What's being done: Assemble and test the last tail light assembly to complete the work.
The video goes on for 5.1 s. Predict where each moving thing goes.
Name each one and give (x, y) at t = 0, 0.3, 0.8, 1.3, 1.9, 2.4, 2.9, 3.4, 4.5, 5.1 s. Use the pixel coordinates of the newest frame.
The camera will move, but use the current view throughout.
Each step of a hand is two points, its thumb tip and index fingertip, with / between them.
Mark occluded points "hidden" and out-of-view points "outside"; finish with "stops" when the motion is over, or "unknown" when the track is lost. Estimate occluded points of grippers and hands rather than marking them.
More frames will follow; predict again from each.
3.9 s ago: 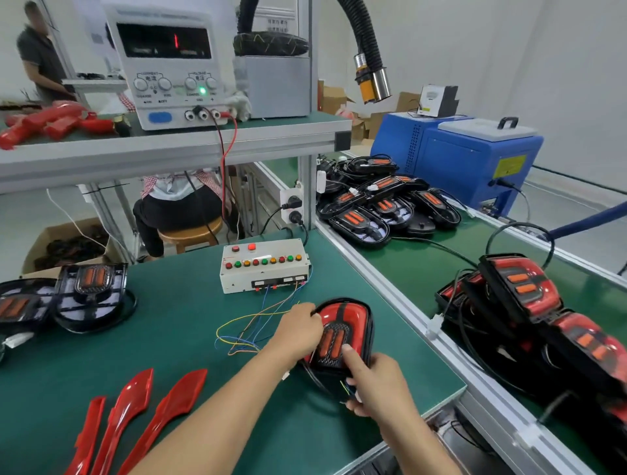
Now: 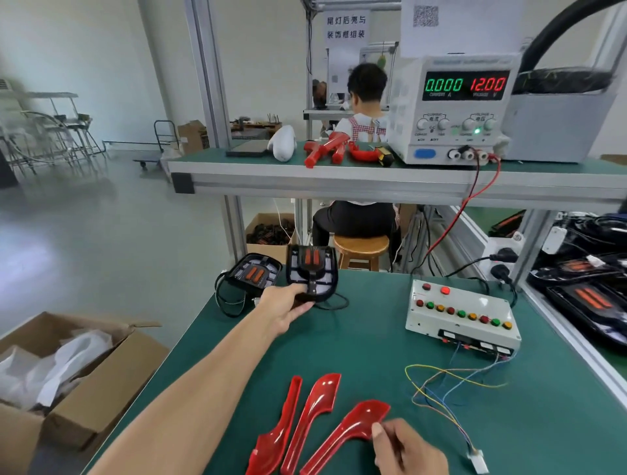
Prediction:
black tail light housing with orange strips and cable: hidden (322, 270) (370, 359) outside outside outside outside outside outside outside
curved red plastic lens: hidden (348, 444) outside outside outside (349, 446) (348, 417) (413, 443) outside outside

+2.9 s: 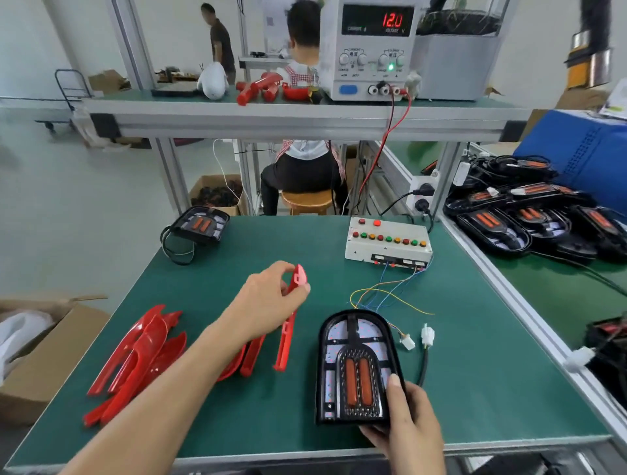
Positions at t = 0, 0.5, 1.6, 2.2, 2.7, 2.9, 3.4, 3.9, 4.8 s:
black tail light housing with orange strips and cable: (357, 370) (337, 371) (339, 377) (337, 382) (337, 382) (338, 372) (337, 373) (337, 372) (343, 365)
curved red plastic lens: (291, 311) (338, 314) (361, 347) (358, 348) (360, 349) (358, 342) (359, 345) (356, 344) (358, 326)
left hand: (306, 286)/(300, 280) (320, 286)/(323, 281) (355, 309)/(342, 330) (354, 304)/(341, 325) (350, 314)/(337, 318) (348, 307)/(338, 306) (345, 310)/(347, 306) (345, 309)/(346, 306) (348, 298)/(346, 308)
right hand: (388, 377)/(382, 384) (377, 370)/(372, 387) (362, 405)/(386, 414) (379, 393)/(388, 384) (384, 397)/(383, 367) (378, 390)/(375, 370) (377, 391)/(366, 365) (374, 394)/(370, 365) (366, 336)/(354, 350)

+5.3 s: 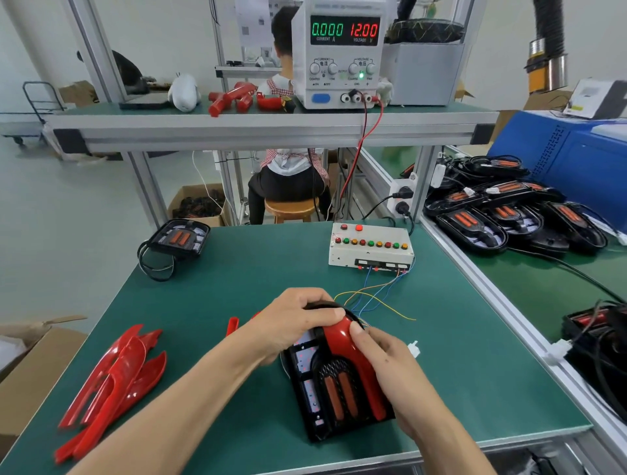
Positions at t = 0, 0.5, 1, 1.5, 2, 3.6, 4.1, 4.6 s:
black tail light housing with orange strips and cable: (338, 377) (345, 375) (346, 372) (348, 372) (347, 368) (337, 376) hidden hidden
curved red plastic lens: (359, 360) (367, 361) (369, 359) (368, 359) (366, 353) (352, 350) hidden hidden
left hand: (345, 312)/(339, 319) (349, 308)/(350, 310) (355, 314)/(353, 309) (357, 313)/(354, 310) (355, 323)/(349, 309) (273, 330)/(273, 338) unknown
right hand: (352, 321)/(341, 350) (357, 320)/(339, 325) (359, 316)/(342, 320) (360, 318)/(344, 323) (364, 332)/(350, 326) (365, 391)/(366, 396) unknown

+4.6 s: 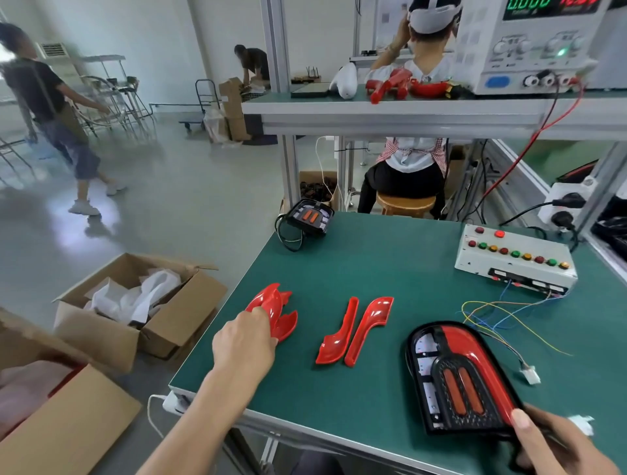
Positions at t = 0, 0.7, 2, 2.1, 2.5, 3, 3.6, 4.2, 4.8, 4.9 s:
black tail light housing with orange strips and cable: hidden (462, 381) (467, 375) (466, 374) (474, 380) (487, 392) (486, 388) (484, 386) (480, 385) (474, 379)
curved red plastic lens: hidden (485, 362) (490, 370) (489, 369) (498, 373) (515, 379) (514, 378) (512, 377) (510, 373) (504, 367)
curved red plastic lens: (257, 300) (275, 304) (433, 371) (432, 370) (437, 375) (454, 385) (455, 382) (450, 379) (451, 379) (446, 373)

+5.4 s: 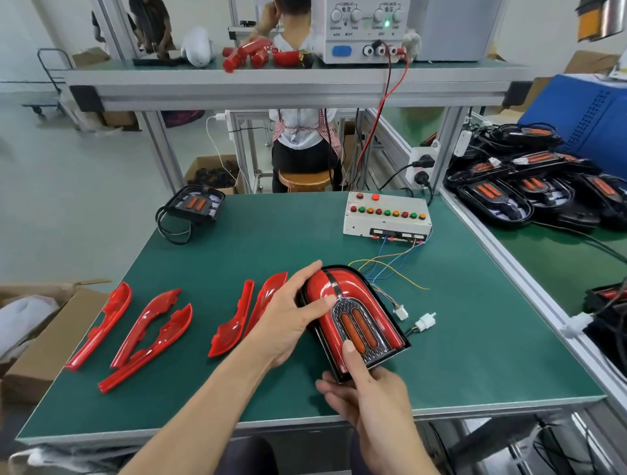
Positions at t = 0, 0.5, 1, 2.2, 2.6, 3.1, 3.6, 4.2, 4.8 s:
curved red plastic lens: (372, 305) (373, 307) (370, 306) (375, 306) (372, 296) (374, 299) (371, 315) (375, 319) (375, 320)
left hand: (336, 303)/(325, 267) (339, 300)/(329, 268) (319, 282)/(316, 263) (321, 282)/(337, 288) (314, 269)/(329, 274) (316, 274)/(329, 277) (324, 277)/(336, 282) (332, 280)/(343, 273) (331, 279)/(340, 271)
right hand: (340, 342)/(334, 365) (338, 350)/(335, 368) (336, 356)/(334, 369) (330, 368)/(332, 377) (319, 369)/(322, 387) (324, 373)/(319, 384) (356, 253)/(353, 255) (332, 274)/(326, 265) (330, 273)/(326, 260)

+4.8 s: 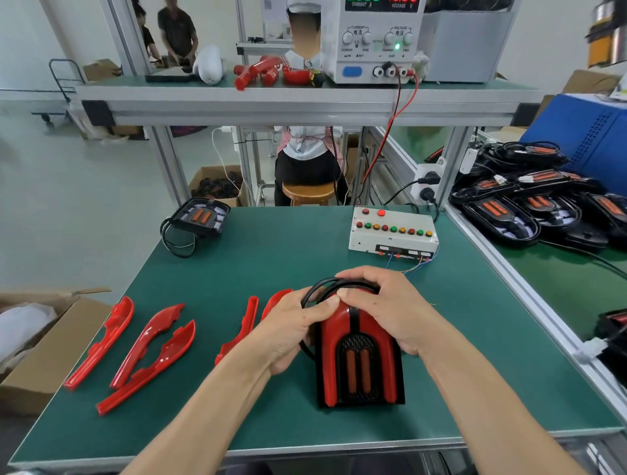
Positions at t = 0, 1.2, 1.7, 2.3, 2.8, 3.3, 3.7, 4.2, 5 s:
black tail light housing with orange strips and cable: (358, 348) (359, 339) (356, 329) (357, 331) (359, 335) (364, 343) (367, 344) (369, 343) (364, 327)
curved red plastic lens: (384, 343) (387, 352) (376, 311) (379, 317) (382, 321) (389, 338) (392, 340) (396, 335) (382, 314)
curved red plastic lens: (330, 347) (331, 338) (331, 324) (332, 325) (332, 329) (338, 342) (341, 343) (346, 337) (343, 320)
left hand: (340, 299)/(348, 291) (342, 315)/(342, 302) (337, 301)/(336, 306) (330, 302)/(333, 303) (338, 303)/(337, 301) (351, 303)/(349, 302) (355, 304)/(351, 294) (368, 351)/(350, 306) (320, 309)/(341, 310)
right hand: (339, 293)/(334, 280) (349, 280)/(365, 258) (324, 352)/(346, 359) (332, 393)/(348, 385) (334, 416)/(353, 406) (344, 273)/(354, 255) (341, 297)/(349, 292) (347, 289)/(352, 286) (335, 368)/(358, 379)

